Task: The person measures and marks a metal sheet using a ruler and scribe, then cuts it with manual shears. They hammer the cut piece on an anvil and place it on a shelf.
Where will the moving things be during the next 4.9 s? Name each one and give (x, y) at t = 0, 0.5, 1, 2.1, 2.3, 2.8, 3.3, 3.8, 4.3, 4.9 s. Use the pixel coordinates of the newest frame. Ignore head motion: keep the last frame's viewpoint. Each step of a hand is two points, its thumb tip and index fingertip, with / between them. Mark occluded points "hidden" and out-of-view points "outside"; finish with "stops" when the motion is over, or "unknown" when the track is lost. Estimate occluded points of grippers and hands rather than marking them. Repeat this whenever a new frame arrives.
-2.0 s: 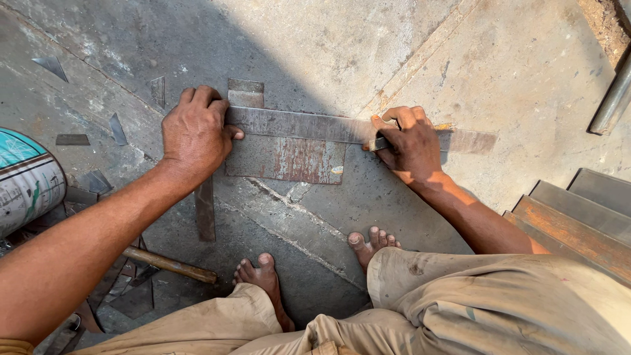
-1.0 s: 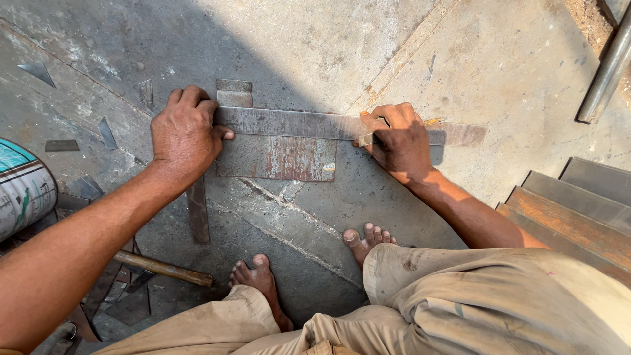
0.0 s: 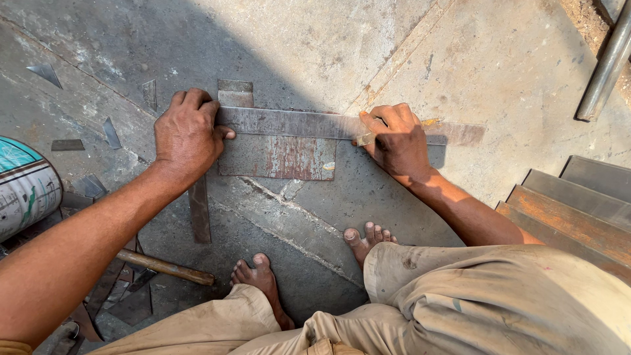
L-shaped steel square ruler: (297, 124) (298, 123) (298, 124) (282, 120) (251, 117) (280, 119) (288, 120) (299, 138) (385, 9) (392, 2)
small rusty metal sheet: (277, 146) (277, 146) (277, 146) (277, 146) (277, 146) (277, 146) (277, 146) (277, 146) (294, 159) (166, 111)
thin flat metal scribe: (368, 139) (367, 138) (367, 139) (275, 100) hidden hidden hidden (370, 154) (426, 91) (452, 76)
left hand: (231, 132)/(214, 108) (224, 128)/(214, 107) (224, 130)/(214, 108) (286, 152)/(275, 125) (287, 153)/(273, 129) (289, 153)/(274, 126) (294, 155)/(275, 126) (290, 198)/(300, 163) (314, 179)/(331, 155) (91, 158)/(100, 132)
right hand: (368, 142)/(360, 116) (362, 141)/(359, 116) (366, 143)/(361, 117) (290, 105)/(279, 96) (262, 112)/(250, 100) (291, 109)/(296, 103) (382, 122)/(377, 113) (373, 175)/(380, 142) (423, 103)/(453, 79) outside

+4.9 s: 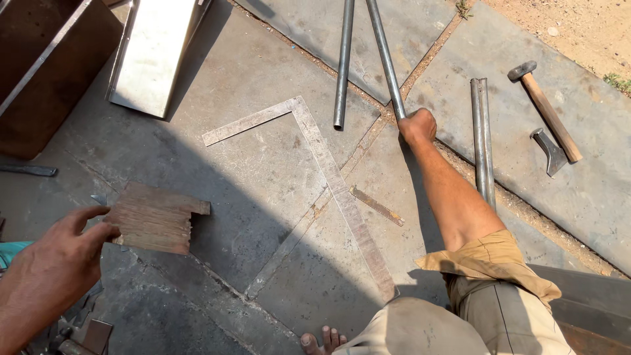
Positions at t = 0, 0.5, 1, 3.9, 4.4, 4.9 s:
small rusty metal sheet: (156, 217) (126, 218) (139, 213) (216, 158) (216, 165) (216, 164)
long-handled metal shears: (373, 10) outside outside hidden hidden (310, 276)
left hand: (99, 249)/(112, 233) (77, 239)/(86, 223) (145, 219)/(158, 216) (225, 168)/(243, 173) stops
right hand: (403, 114)/(410, 110) (377, 114)/(393, 108) (356, 103)/(368, 106) unknown

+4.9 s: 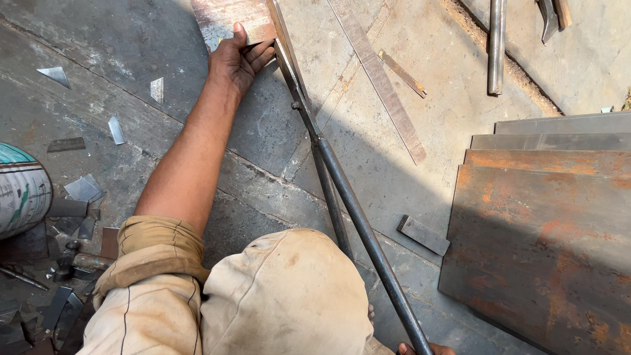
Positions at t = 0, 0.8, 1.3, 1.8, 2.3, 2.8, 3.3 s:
left hand: (236, 22)/(252, 33) (234, 24)/(249, 32) (236, 19)/(249, 29) (247, 35)/(257, 42) (249, 41)/(258, 45) (252, 46)/(262, 51) (255, 48)/(263, 50)

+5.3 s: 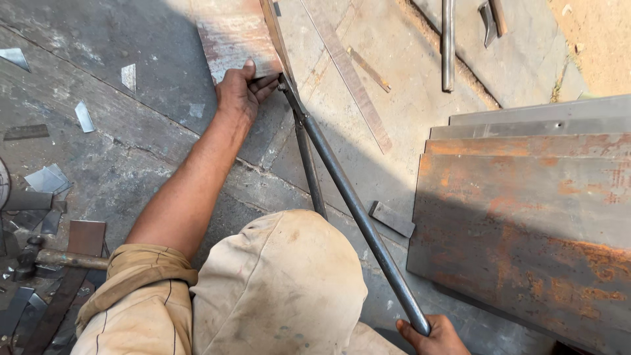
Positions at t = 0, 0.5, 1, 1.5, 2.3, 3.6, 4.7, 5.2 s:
small rusty metal sheet: (235, 33) (236, 35) (242, 30) (245, 39) (244, 40) (230, 15) (241, 26) (241, 32)
left hand: (251, 61)/(254, 62) (251, 61)/(258, 68) (256, 62)/(259, 70) (260, 68)/(263, 75) (261, 71)/(267, 77) (251, 43)/(261, 52) (246, 46)/(253, 52) (254, 54)/(263, 61)
right hand: (407, 327)/(422, 347) (407, 320)/(424, 340) (422, 317)/(435, 338) (427, 321)/(438, 341) (410, 314)/(421, 332) (411, 318)/(420, 332) (389, 313)/(402, 333) (387, 308)/(402, 331)

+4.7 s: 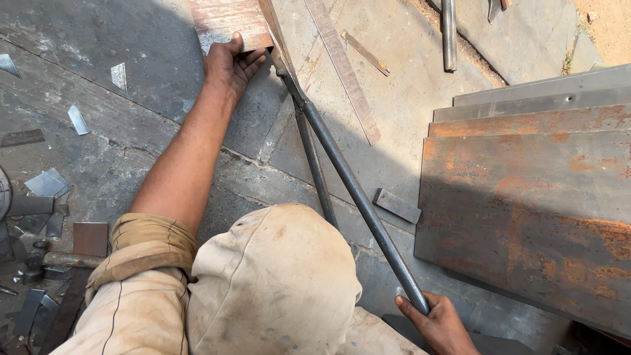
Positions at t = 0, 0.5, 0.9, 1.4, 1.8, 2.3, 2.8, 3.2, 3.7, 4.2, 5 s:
small rusty metal sheet: (229, 16) (230, 23) (232, 25) (232, 24) (232, 20) (230, 18) (238, 33) (236, 35) (235, 29) (234, 29) (237, 38)
left hand: (236, 37)/(244, 42) (244, 45)/(255, 51) (246, 46)/(254, 52) (244, 47)/(254, 52) (247, 47)/(256, 53) (248, 50)/(257, 56) (250, 58)/(257, 63) (252, 62)/(260, 66) (255, 62)/(263, 61) (253, 60)/(263, 65) (258, 69)/(266, 73)
right hand: (396, 301)/(410, 321) (394, 297)/(410, 318) (396, 299)/(412, 323) (393, 309)/(409, 320) (394, 306)/(410, 315) (384, 298)/(405, 323) (389, 307)/(405, 316) (379, 292)/(399, 319) (372, 280)/(391, 302) (386, 292)/(401, 316) (388, 293)/(400, 306)

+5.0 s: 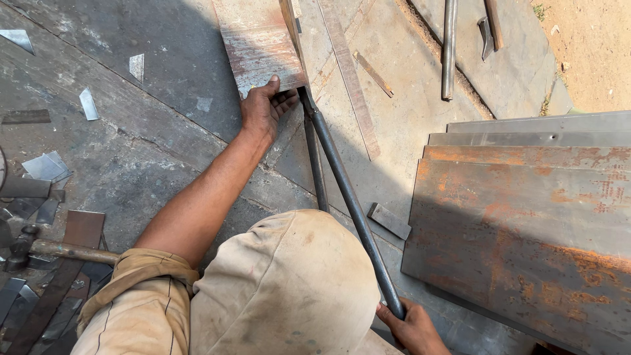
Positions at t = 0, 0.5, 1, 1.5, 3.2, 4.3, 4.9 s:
small rusty metal sheet: (257, 46) (260, 47) (259, 49) (260, 51) outside outside outside
long-handled metal shears: (330, 148) (329, 146) (327, 147) (330, 148) (322, 144) (305, 137) (311, 121)
left hand: (274, 78)/(280, 83) (275, 79)/(282, 85) (273, 79)/(280, 83) (280, 84)/(286, 88) outside outside outside
right hand: (377, 307)/(387, 321) (372, 298)/(376, 296) (400, 324)/(409, 316) (376, 302)/(393, 320) (384, 309)/(398, 328) (346, 290)/(344, 292) (349, 271)/(352, 274)

